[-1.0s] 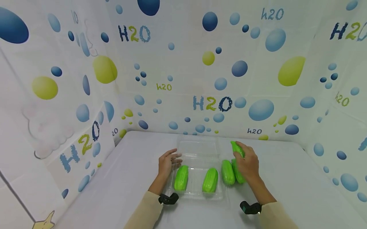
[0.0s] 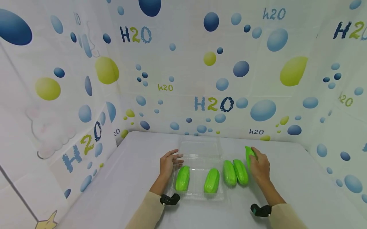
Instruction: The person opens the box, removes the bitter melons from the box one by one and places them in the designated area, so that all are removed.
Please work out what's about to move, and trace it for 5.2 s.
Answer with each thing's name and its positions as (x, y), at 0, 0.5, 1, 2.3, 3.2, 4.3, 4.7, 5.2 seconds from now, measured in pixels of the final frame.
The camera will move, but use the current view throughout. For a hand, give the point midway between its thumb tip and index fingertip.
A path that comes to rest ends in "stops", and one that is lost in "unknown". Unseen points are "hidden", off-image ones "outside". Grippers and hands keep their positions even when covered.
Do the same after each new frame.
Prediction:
green bitter melon: (251, 158) (250, 166) (250, 169) stops
right hand: (249, 151) (247, 157) (246, 160) (240, 157) (217, 154) (203, 176) (203, 178) (199, 175)

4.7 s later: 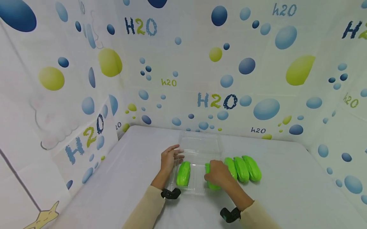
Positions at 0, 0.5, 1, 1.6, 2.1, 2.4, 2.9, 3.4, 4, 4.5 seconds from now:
green bitter melon: (213, 177) (209, 174) (208, 173) (208, 173) (207, 170) (208, 165) (213, 160) (220, 153) (236, 152) (248, 150)
right hand: (204, 175) (201, 171) (201, 169) (198, 167) (199, 164) (199, 159) (204, 154) (212, 148) (229, 145) (242, 144)

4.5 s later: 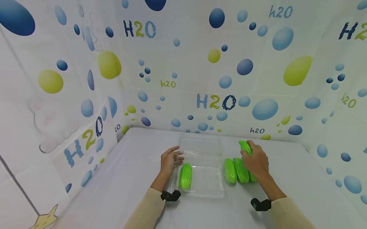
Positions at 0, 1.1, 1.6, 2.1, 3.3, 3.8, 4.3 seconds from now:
green bitter melon: (247, 151) (261, 159) (261, 165) (260, 169) stops
right hand: (241, 145) (255, 153) (254, 157) (254, 158) (236, 149) (218, 148) (200, 151)

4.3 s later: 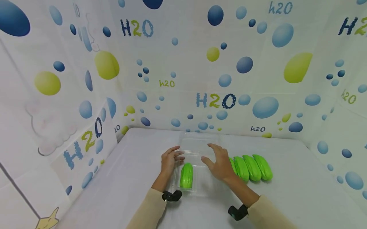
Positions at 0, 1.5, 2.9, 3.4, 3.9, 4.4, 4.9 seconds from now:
green bitter melon: (186, 176) (186, 176) (190, 174) (190, 174) (191, 173) (194, 167) (199, 164)
right hand: (201, 150) (179, 162) (181, 170) (181, 171) (181, 170) (184, 163) (190, 160)

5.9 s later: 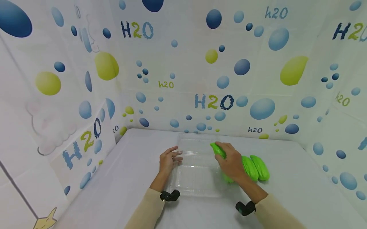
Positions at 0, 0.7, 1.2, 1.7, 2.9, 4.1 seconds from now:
green bitter melon: (220, 153) (237, 148) (247, 147) (257, 148) (269, 157) (269, 166)
right hand: (212, 147) (229, 143) (240, 143) (250, 143) (262, 150) (263, 157)

